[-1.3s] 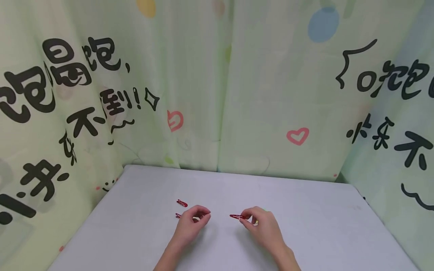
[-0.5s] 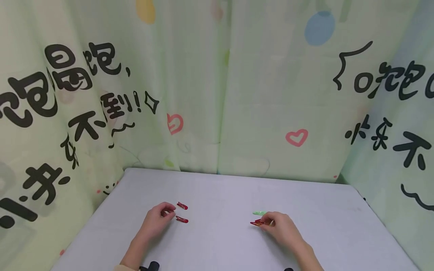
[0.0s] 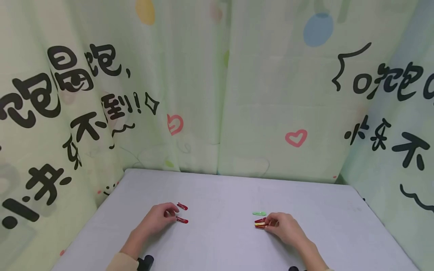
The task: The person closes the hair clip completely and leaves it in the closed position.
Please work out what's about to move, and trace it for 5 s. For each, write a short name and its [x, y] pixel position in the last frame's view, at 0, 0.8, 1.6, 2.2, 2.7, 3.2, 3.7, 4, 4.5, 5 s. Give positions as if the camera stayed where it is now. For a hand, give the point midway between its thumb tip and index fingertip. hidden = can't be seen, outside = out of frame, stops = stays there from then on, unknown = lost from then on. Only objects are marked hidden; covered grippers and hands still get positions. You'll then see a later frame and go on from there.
red snap hair clip: [182, 221] [183, 221] [184, 217] [195, 211] [208, 212] [215, 215] [222, 218] [226, 217] stops
left hand: [184, 213] [185, 217] [186, 213] [198, 208] [209, 208] [216, 211] [224, 212] [227, 214] stops
right hand: [269, 225] [272, 227] [272, 219] [264, 214] [252, 215] [241, 216] [232, 218] [236, 217] stops

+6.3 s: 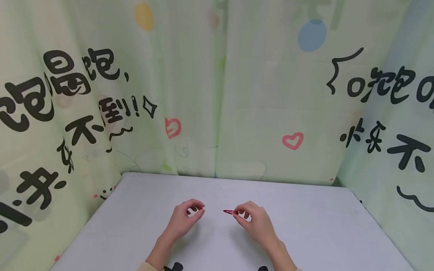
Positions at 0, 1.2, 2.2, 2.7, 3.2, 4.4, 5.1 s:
red snap hair clip: hidden [179, 210] [180, 209] [187, 204] [204, 205] [222, 212] [224, 216]
left hand: [210, 207] [183, 206] [183, 208] [189, 203] [205, 203] [223, 209] [226, 215]
right hand: [240, 213] [245, 207] [248, 213] [249, 208] [243, 205] [231, 212] [234, 215]

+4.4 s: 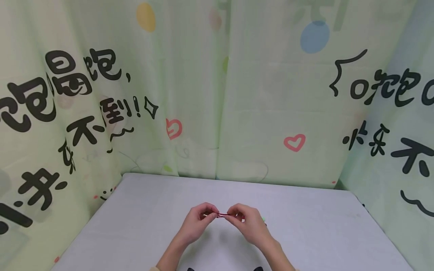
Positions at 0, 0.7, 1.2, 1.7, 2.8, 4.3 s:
red snap hair clip: [222, 215] [225, 218] [224, 219] [223, 219] [225, 219] [239, 214]
left hand: [224, 211] [227, 217] [225, 217] [225, 217] [224, 214] [184, 203]
right hand: [231, 215] [235, 218] [234, 220] [233, 220] [232, 219] [246, 214]

